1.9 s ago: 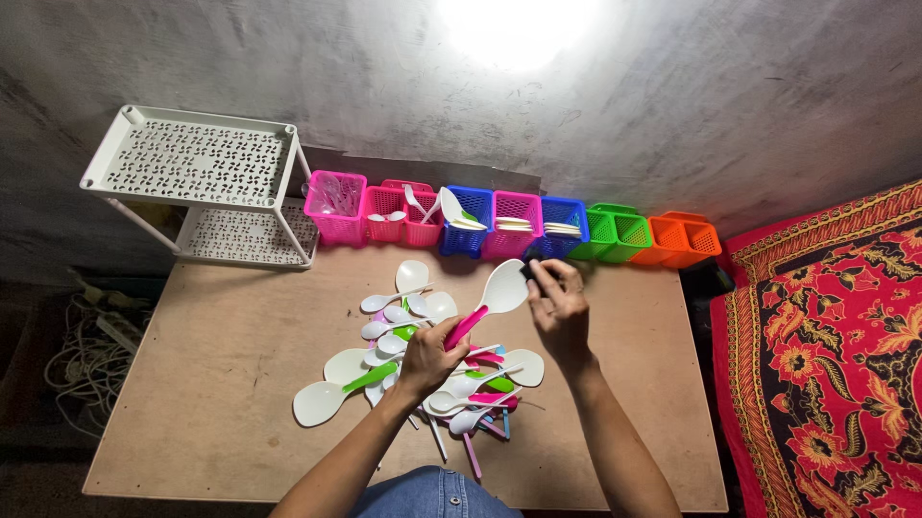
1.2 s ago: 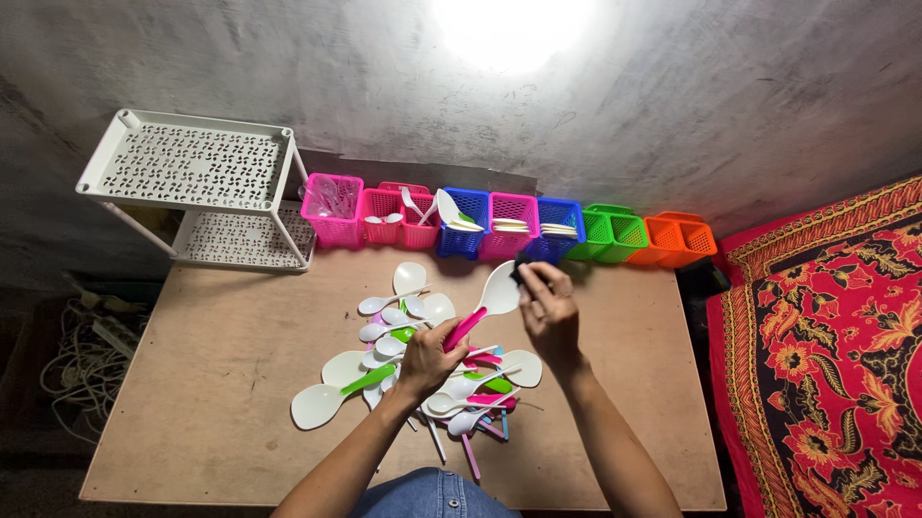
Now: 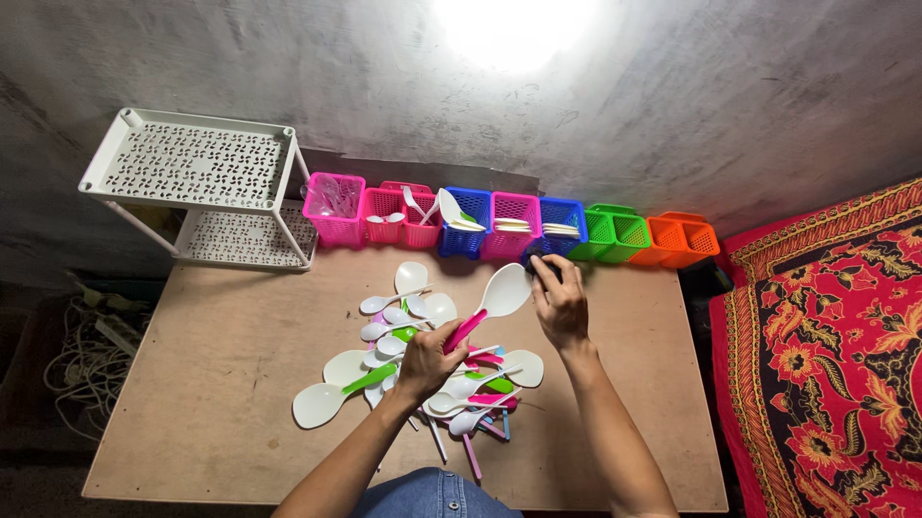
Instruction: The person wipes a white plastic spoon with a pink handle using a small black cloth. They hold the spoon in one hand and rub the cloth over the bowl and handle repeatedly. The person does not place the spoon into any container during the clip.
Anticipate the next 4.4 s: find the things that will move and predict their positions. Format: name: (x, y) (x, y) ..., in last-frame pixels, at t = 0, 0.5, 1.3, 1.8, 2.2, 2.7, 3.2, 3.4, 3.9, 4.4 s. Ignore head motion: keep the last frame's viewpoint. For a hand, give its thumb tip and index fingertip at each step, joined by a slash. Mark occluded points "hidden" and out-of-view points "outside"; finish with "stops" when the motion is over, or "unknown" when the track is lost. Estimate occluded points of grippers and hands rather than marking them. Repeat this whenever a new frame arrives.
small black cloth: (534, 260) (489, 287) (528, 275) (478, 297) (538, 259) (522, 274) (473, 303) (523, 271) (479, 299) (493, 289)
right hand: (535, 278)/(535, 256) (499, 310)/(488, 290) (529, 288)/(529, 268) (487, 323)/(478, 304) (537, 281)/(541, 260) (529, 293)/(522, 264) (487, 330)/(473, 310) (525, 285)/(521, 262) (492, 324)/(476, 301) (501, 315)/(495, 295)

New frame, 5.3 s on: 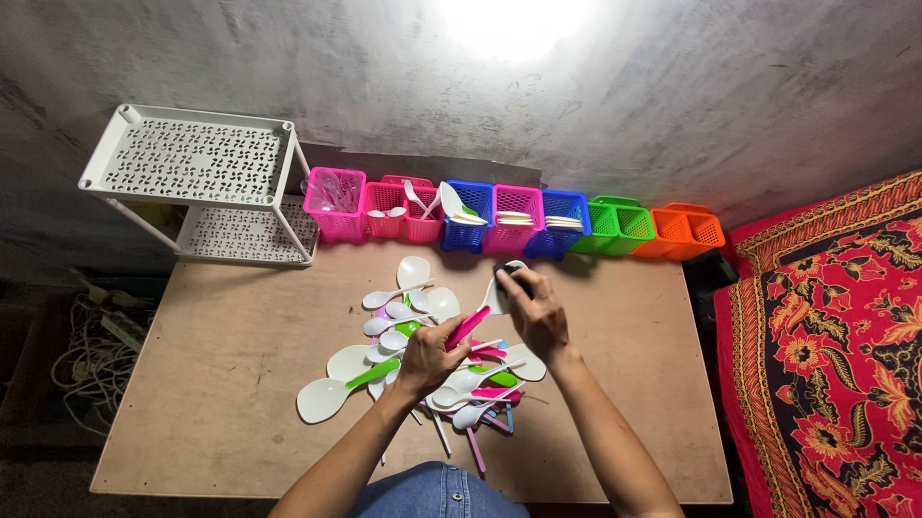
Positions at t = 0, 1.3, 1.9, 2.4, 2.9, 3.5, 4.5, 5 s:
small black cloth: (506, 275) (479, 291) (478, 300) (530, 270) (543, 258) (527, 265) (500, 274) (538, 259)
right hand: (511, 293)/(500, 272) (492, 319)/(477, 297) (493, 330)/(477, 307) (535, 295)/(531, 271) (544, 277)/(542, 253) (528, 285)/(523, 261) (509, 305)/(502, 280) (538, 278)/(538, 254)

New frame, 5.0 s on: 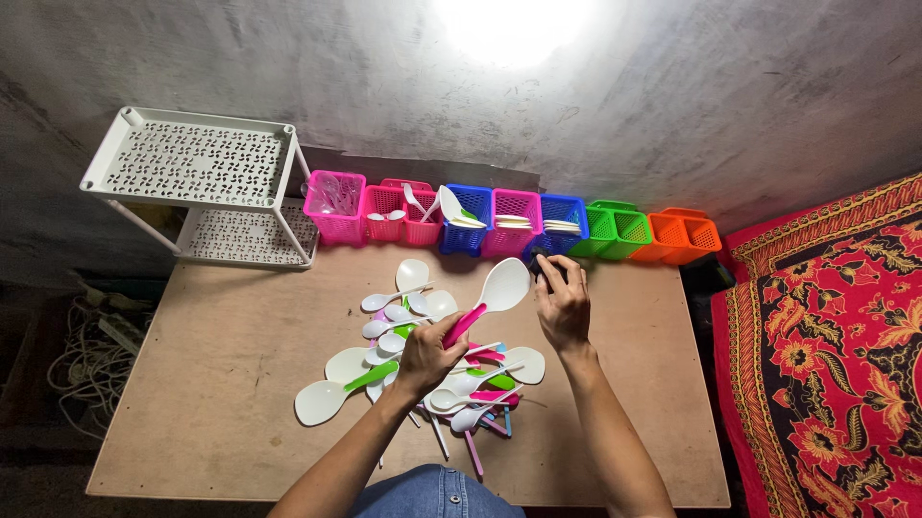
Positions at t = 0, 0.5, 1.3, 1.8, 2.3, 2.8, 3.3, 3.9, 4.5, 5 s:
small black cloth: (539, 260) (520, 271) (543, 258) (518, 268) (472, 300) (505, 275) (533, 257) (529, 264) (525, 271) (509, 272)
right hand: (538, 279)/(538, 256) (523, 286)/(519, 261) (543, 273)/(543, 251) (520, 290)/(511, 266) (483, 327)/(468, 306) (512, 304)/(508, 276) (533, 277)/(534, 253) (533, 277)/(532, 255) (529, 284)/(524, 262) (515, 295)/(507, 272)

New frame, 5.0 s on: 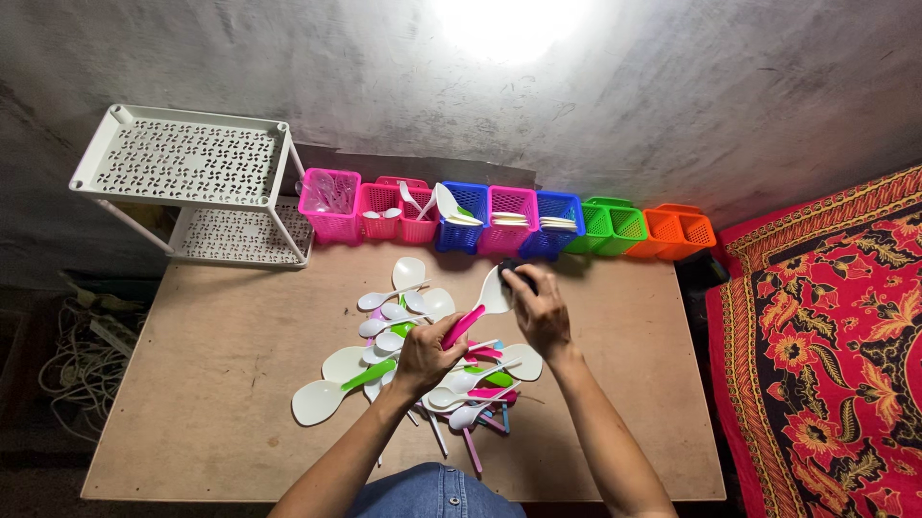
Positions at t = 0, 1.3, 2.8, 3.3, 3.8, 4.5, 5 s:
small black cloth: (509, 270) (507, 273) (537, 259) (505, 282) (482, 297) (480, 303) (538, 257)
left hand: (464, 338)/(467, 315) (465, 326)/(479, 349) (465, 331)/(478, 352) (463, 326)/(474, 349) (460, 321)/(471, 343) stops
right hand: (514, 294)/(507, 271) (516, 295)/(503, 275) (545, 276)/(536, 254) (516, 305)/(502, 284) (498, 320)/(485, 300) (495, 328)/(480, 308) (540, 286)/(538, 262)

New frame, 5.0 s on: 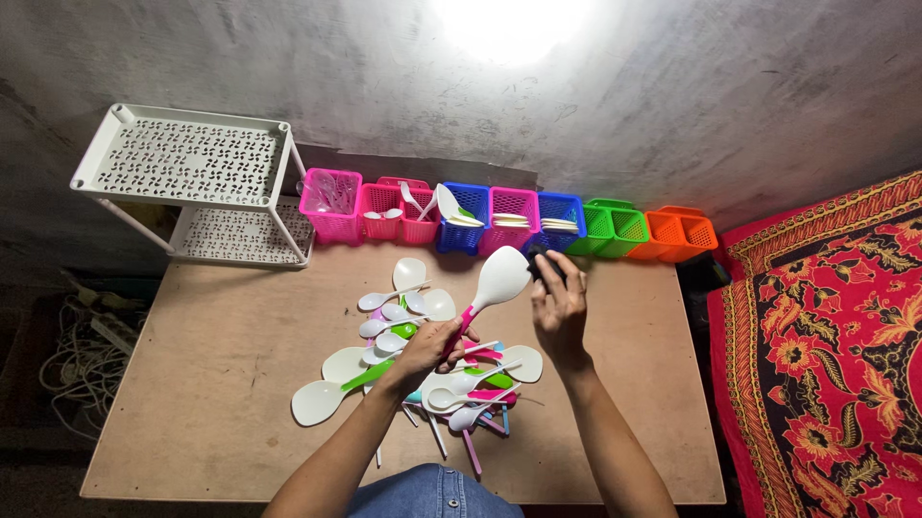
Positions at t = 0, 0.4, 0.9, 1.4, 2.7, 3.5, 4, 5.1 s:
small black cloth: (537, 256) (516, 279) (480, 294) (514, 274) (523, 269) (498, 283) (540, 253) (489, 289)
right hand: (539, 286)/(537, 262) (524, 298)/(517, 275) (495, 321)/(478, 302) (521, 300)/(516, 280) (522, 295)/(520, 269) (511, 307)/(501, 287) (545, 266)/(541, 245) (497, 311)/(478, 292)

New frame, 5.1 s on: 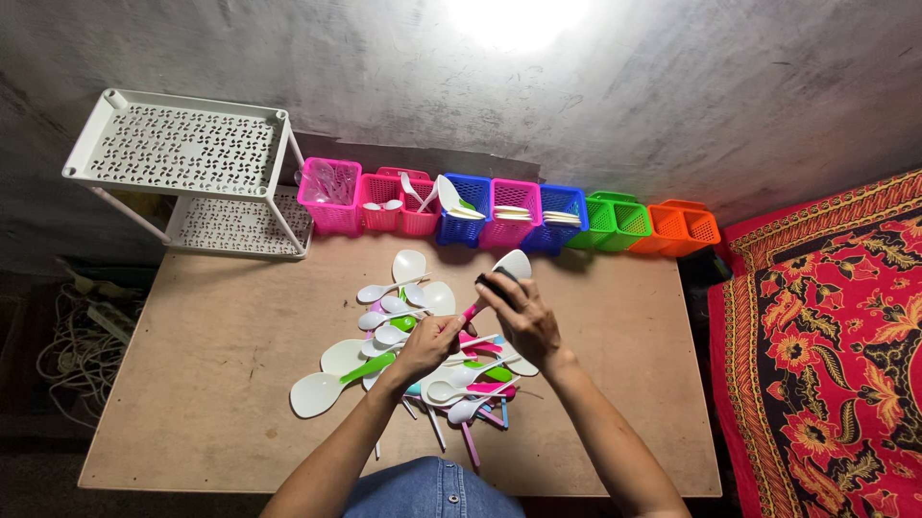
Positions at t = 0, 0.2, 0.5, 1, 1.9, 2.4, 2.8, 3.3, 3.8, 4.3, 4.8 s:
small black cloth: (488, 282) (533, 253) (503, 268) (538, 250) (495, 276) (548, 256) (499, 283) (475, 298) (544, 255) (529, 269) (480, 296)
right hand: (497, 305)/(478, 285) (535, 273)/(523, 245) (511, 295)/(505, 273) (545, 264)/(538, 242) (509, 302)/(500, 282) (550, 268)/(549, 246) (512, 307)/(498, 285) (494, 323)/(483, 303) (548, 271)/(551, 252) (536, 290)/(531, 265) (495, 318)/(480, 297)

